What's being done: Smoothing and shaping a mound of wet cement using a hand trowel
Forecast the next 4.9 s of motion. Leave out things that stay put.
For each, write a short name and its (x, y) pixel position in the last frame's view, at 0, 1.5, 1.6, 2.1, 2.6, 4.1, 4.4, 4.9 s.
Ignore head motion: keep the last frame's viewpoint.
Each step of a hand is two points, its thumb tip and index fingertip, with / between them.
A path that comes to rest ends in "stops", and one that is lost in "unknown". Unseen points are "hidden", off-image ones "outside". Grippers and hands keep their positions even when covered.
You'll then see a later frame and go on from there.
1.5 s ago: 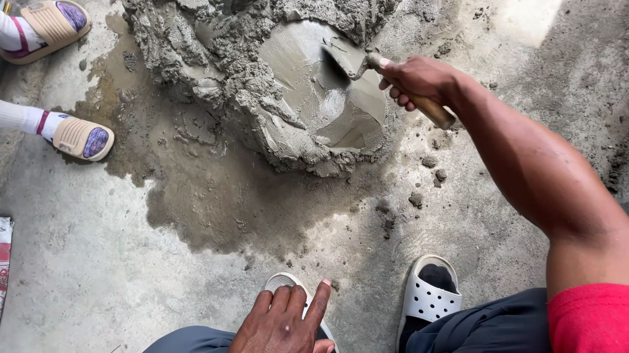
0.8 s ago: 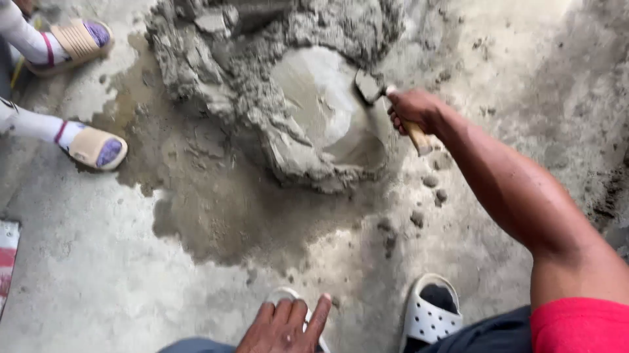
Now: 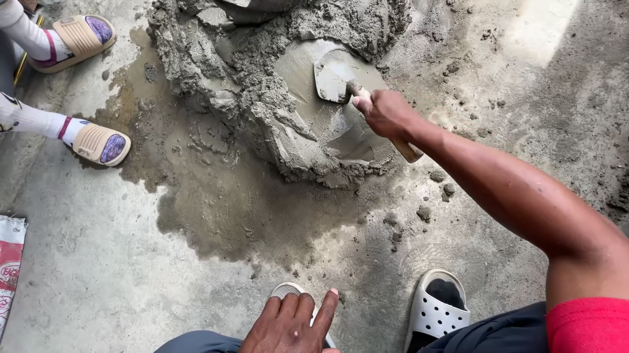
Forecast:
wooden-handled hand trowel: (359, 94) (366, 78) (370, 77) (394, 92) (354, 136) (398, 106) (365, 149) (379, 135)
right hand: (356, 100)/(368, 118) (364, 81)/(380, 104) (369, 82)/(382, 102) (394, 97)/(395, 113) (355, 146)/(373, 150) (402, 111)/(414, 126) (370, 159)/(386, 160) (382, 147)/(401, 151)

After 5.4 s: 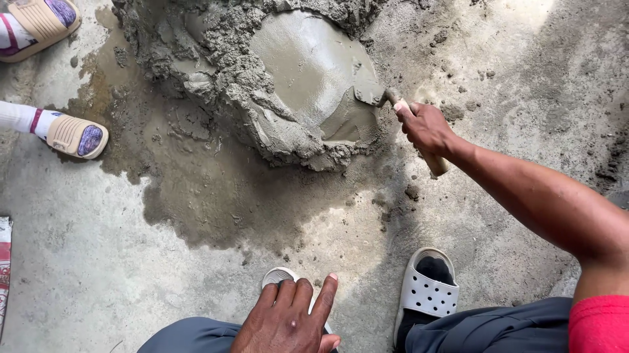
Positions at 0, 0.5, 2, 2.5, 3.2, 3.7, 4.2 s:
wooden-handled hand trowel: (397, 103) (374, 120) (421, 114) (399, 137) (403, 122) (424, 99) (420, 111)
right hand: (396, 108)/(400, 126) (381, 130)/(398, 133) (419, 123)/(422, 132) (405, 148)/(404, 138) (411, 131)/(416, 133) (442, 93)/(444, 99) (441, 106)/(421, 99)

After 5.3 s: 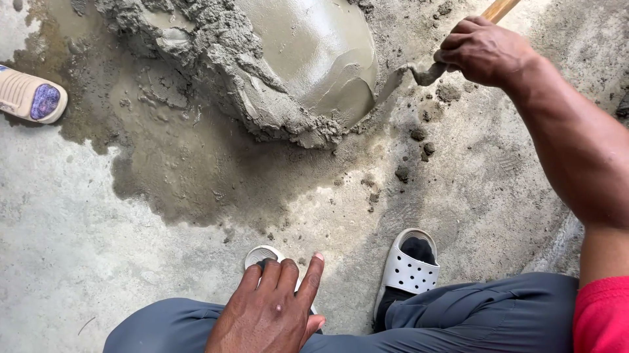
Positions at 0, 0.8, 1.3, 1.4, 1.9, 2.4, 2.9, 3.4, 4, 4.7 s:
wooden-handled hand trowel: (435, 71) (424, 0) (401, 94) (402, 94) (388, 74) (415, 80) (397, 66) (406, 116) (381, 110) (409, 117)
left hand: (320, 318)/(312, 256) (320, 318)/(314, 262) (324, 317)/(316, 261) (327, 316)/(316, 260) (317, 304)/(319, 262) (320, 304)/(318, 263) stops
right hand: (454, 67)/(435, 58) (422, 19)/(428, 33) (413, 90)/(397, 108) (412, 88)/(396, 107) (400, 73)/(387, 95) (427, 67)/(414, 90) (401, 66)/(397, 89) (417, 111)/(400, 128) (388, 104)/(373, 123) (416, 111)/(403, 125)

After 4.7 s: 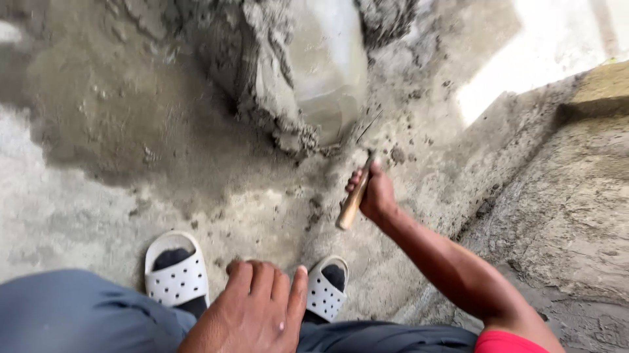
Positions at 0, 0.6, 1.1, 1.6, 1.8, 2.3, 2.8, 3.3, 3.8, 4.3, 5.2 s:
wooden-handled hand trowel: (369, 162) (362, 149) (352, 132) (400, 133) (399, 135) (388, 128) (381, 122) (388, 108) (383, 135) (375, 116) (373, 117)
left hand: (278, 302)/(293, 263) (280, 300)/(296, 261) (282, 301)/(294, 262) (282, 299)/(295, 257) (286, 301)/(298, 258) (282, 296)/(301, 255) (282, 296)/(299, 254) (284, 299)/(300, 255) (285, 295)/(300, 254) (281, 298)/(298, 255) (289, 314)/(301, 258)
right hand: (376, 161)/(361, 166) (368, 149)/(353, 156) (358, 133)/(341, 145) (408, 139)/(405, 129) (405, 140)/(403, 129) (397, 130)/(390, 120) (387, 125)/(385, 113) (390, 113)/(391, 104) (388, 143)/(389, 131) (379, 123)/(378, 109) (377, 127)/(377, 116)

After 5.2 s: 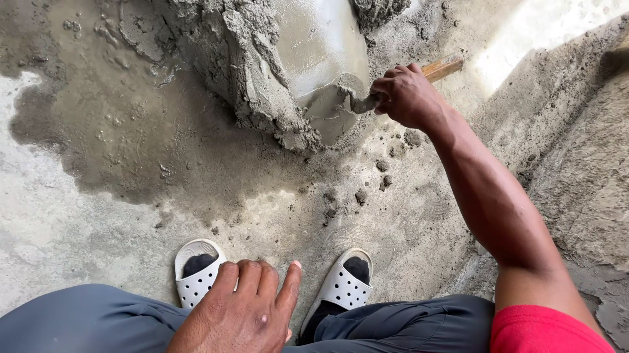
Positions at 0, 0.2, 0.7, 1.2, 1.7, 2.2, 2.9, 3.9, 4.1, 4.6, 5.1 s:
wooden-handled hand trowel: (370, 102) (371, 95) (370, 105) (369, 92) (369, 100) (368, 100) (369, 86) (342, 104) (356, 98) (354, 108) (342, 117)
left hand: (283, 317)/(289, 261) (283, 320)/(291, 263) (284, 326)/(295, 265) (287, 329)/(294, 268) (290, 329)/(296, 266) (291, 332)/(298, 267) stops
right hand: (375, 112)/(374, 101) (375, 103)/(373, 90) (374, 112)/(374, 101) (373, 100)/(373, 89) (375, 105)/(377, 103) (377, 108)/(377, 99) (372, 98)/(374, 93) (341, 120)/(344, 124) (357, 111)/(358, 113) (354, 125)/(357, 124) (343, 133)/(346, 132)

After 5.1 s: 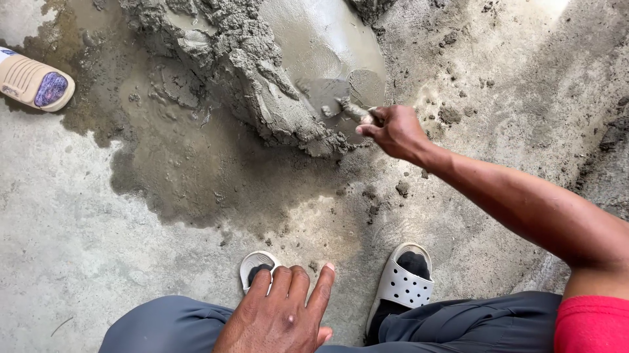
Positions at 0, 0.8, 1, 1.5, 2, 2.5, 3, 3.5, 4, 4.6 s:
wooden-handled hand trowel: (357, 113) (368, 130) (367, 132) (393, 110) (386, 133) (395, 118) (399, 109) (392, 104) (420, 84) (360, 125)
right hand: (361, 128)/(367, 126) (376, 145)/(378, 141) (374, 147)/(385, 153) (397, 120)/(398, 121) (395, 142)/(397, 141) (399, 122)/(402, 123) (405, 121)/(406, 120) (396, 116)/(401, 117) (419, 96)/(419, 97) (364, 138)/(373, 145)

